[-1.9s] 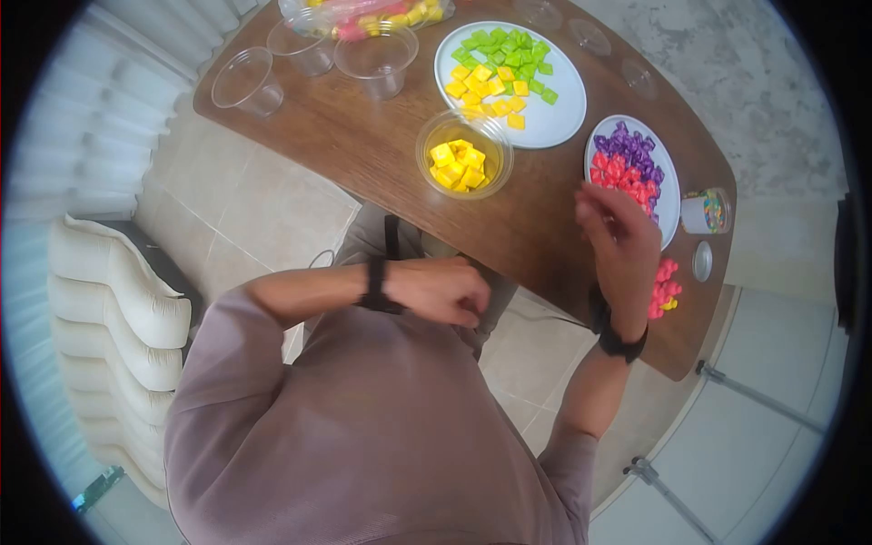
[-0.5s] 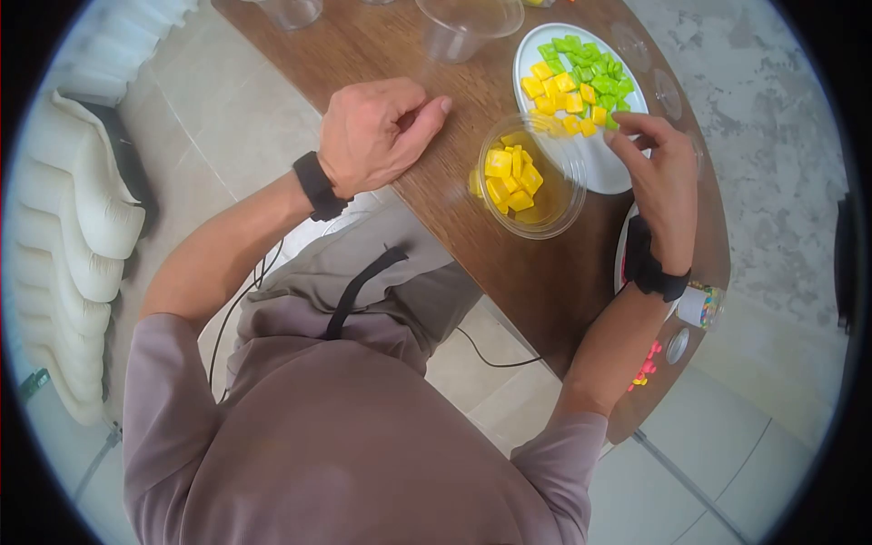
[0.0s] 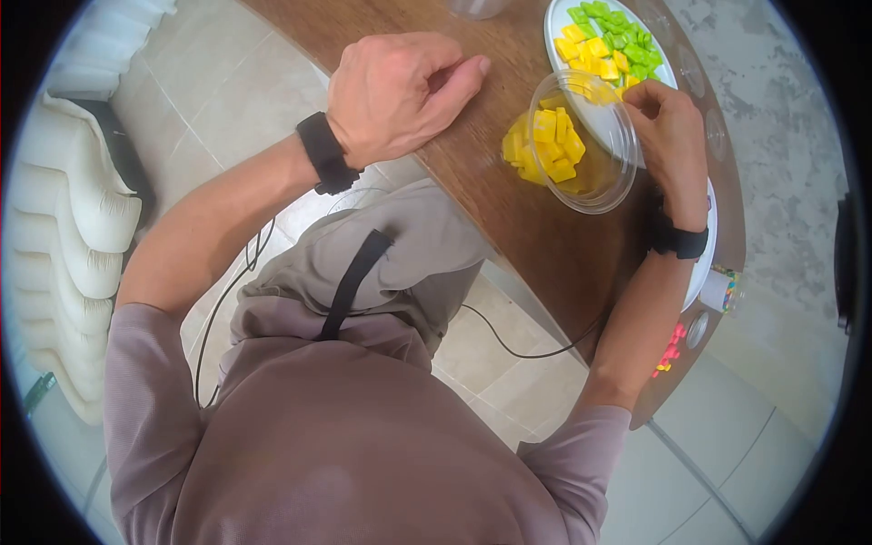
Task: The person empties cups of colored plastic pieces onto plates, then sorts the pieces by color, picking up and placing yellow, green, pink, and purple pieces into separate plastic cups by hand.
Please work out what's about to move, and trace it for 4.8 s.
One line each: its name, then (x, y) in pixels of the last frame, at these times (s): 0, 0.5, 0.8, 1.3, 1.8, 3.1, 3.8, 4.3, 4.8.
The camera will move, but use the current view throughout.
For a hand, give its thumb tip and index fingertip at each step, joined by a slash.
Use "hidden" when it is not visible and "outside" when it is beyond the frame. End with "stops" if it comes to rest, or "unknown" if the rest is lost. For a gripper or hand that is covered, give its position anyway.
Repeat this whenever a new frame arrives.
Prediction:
yellow square piece: (631, 82) (631, 82) (631, 82) (641, 96) hidden hidden hidden hidden hidden
yellow square piece: (576, 83) (576, 83) (576, 83) (576, 83) (576, 83) (576, 83) (576, 83) (584, 97) (618, 136)
left hand: (478, 67)/(442, 77) (469, 80)/(437, 92) (469, 83)/(438, 93) stops
right hand: (626, 107)/(633, 100) (679, 144)/(682, 112) (644, 104)/(653, 84) (637, 108)/(649, 93) (641, 110)/(646, 85) (603, 109)/(606, 93) (600, 97)/(607, 89) (589, 99)/(605, 109) (670, 108)/(681, 108)

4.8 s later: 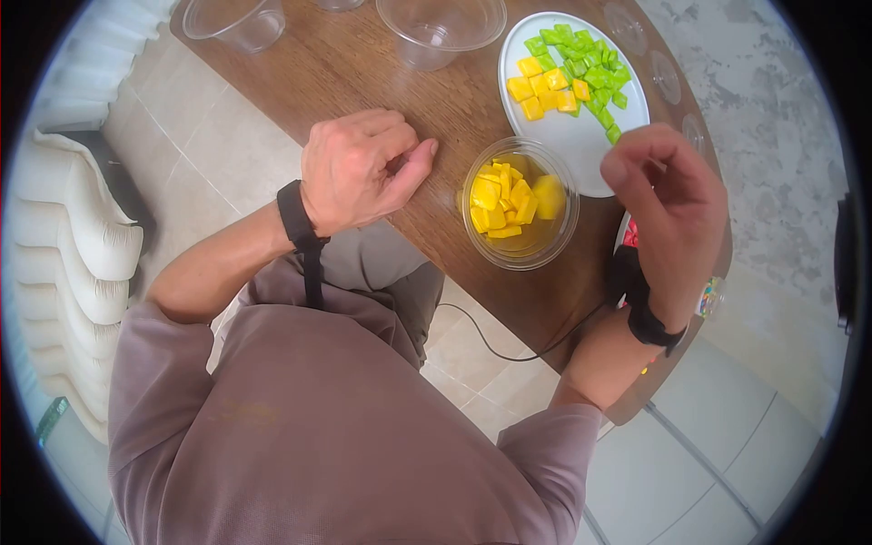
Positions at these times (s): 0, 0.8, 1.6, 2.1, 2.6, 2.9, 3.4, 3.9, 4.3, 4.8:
yellow square piece: (533, 108) (535, 107) (534, 181) stops
yellow square piece: (565, 101) (565, 101) (565, 101) (565, 101) (567, 104) (563, 106) (606, 147) hidden hidden hidden
yellow square piece: (580, 90) (580, 90) (580, 90) (578, 86) (581, 95) (583, 100) (587, 111) (587, 111) (586, 109) hidden
right hand: (602, 163)/(617, 160) (534, 129)/(550, 121) (606, 170)/(618, 151) (577, 131)/(579, 104) (570, 127)/(575, 103) (566, 121)/(573, 104) (612, 158)/(612, 136) (600, 129)/(605, 108) (596, 119)/(596, 109) (584, 131)/(586, 115)

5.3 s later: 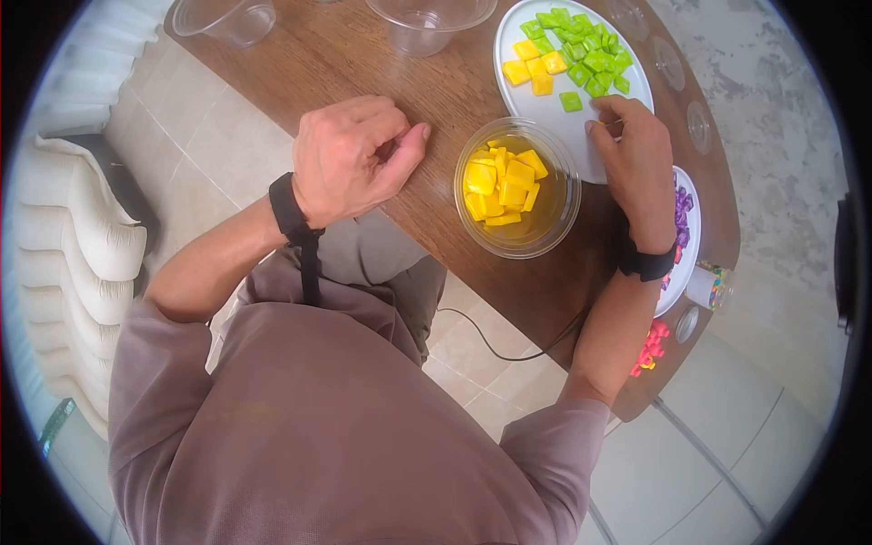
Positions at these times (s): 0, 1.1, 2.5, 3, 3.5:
green square piece: (571, 101) (571, 101) (577, 123) (575, 121) (583, 121)
right hand: (594, 124)/(601, 105) (562, 124)/(562, 92) (588, 121)/(585, 109) (582, 127)/(585, 110) (588, 127)/(592, 113)

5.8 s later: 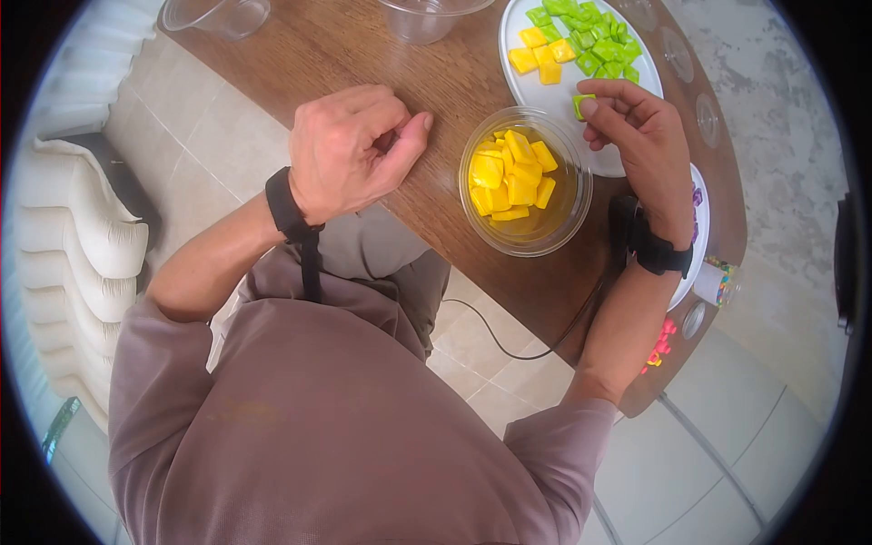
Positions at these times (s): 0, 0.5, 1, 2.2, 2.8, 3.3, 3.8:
green square piece: (583, 106) (596, 104) (623, 104) (597, 108) (594, 110) (591, 110) (587, 111)
right hand: (585, 103)/(577, 93) (598, 103)/(589, 91) (628, 100)/(618, 87) (600, 106)/(591, 97) (596, 107)/(588, 99) (592, 107)/(585, 100) (588, 109)/(581, 100)

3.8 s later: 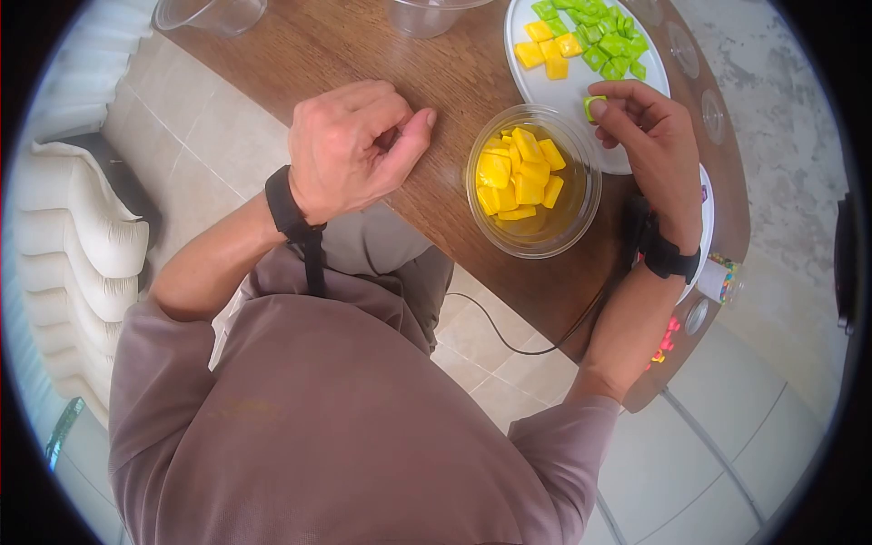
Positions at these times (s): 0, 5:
green square piece: (594, 108) (560, 105)
right hand: (595, 107)/(588, 97) (565, 105)/(560, 99)

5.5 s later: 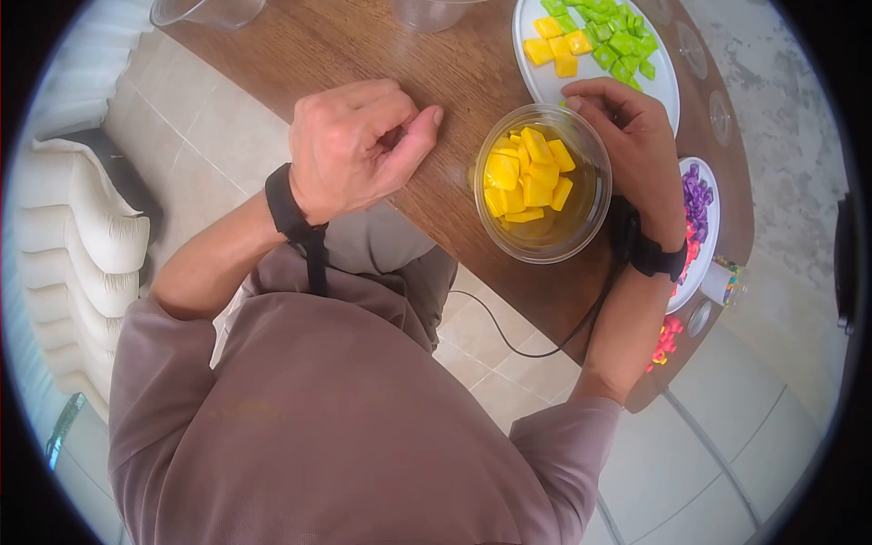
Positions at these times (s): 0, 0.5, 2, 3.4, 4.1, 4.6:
green square piece: (564, 104) (561, 101) (555, 118) outside outside hidden
left hand: (428, 112)/(393, 133) (429, 111)/(394, 131) (432, 114)/(396, 133) (441, 494)/(449, 490) (431, 474)/(436, 464) (634, 83)/(639, 65)

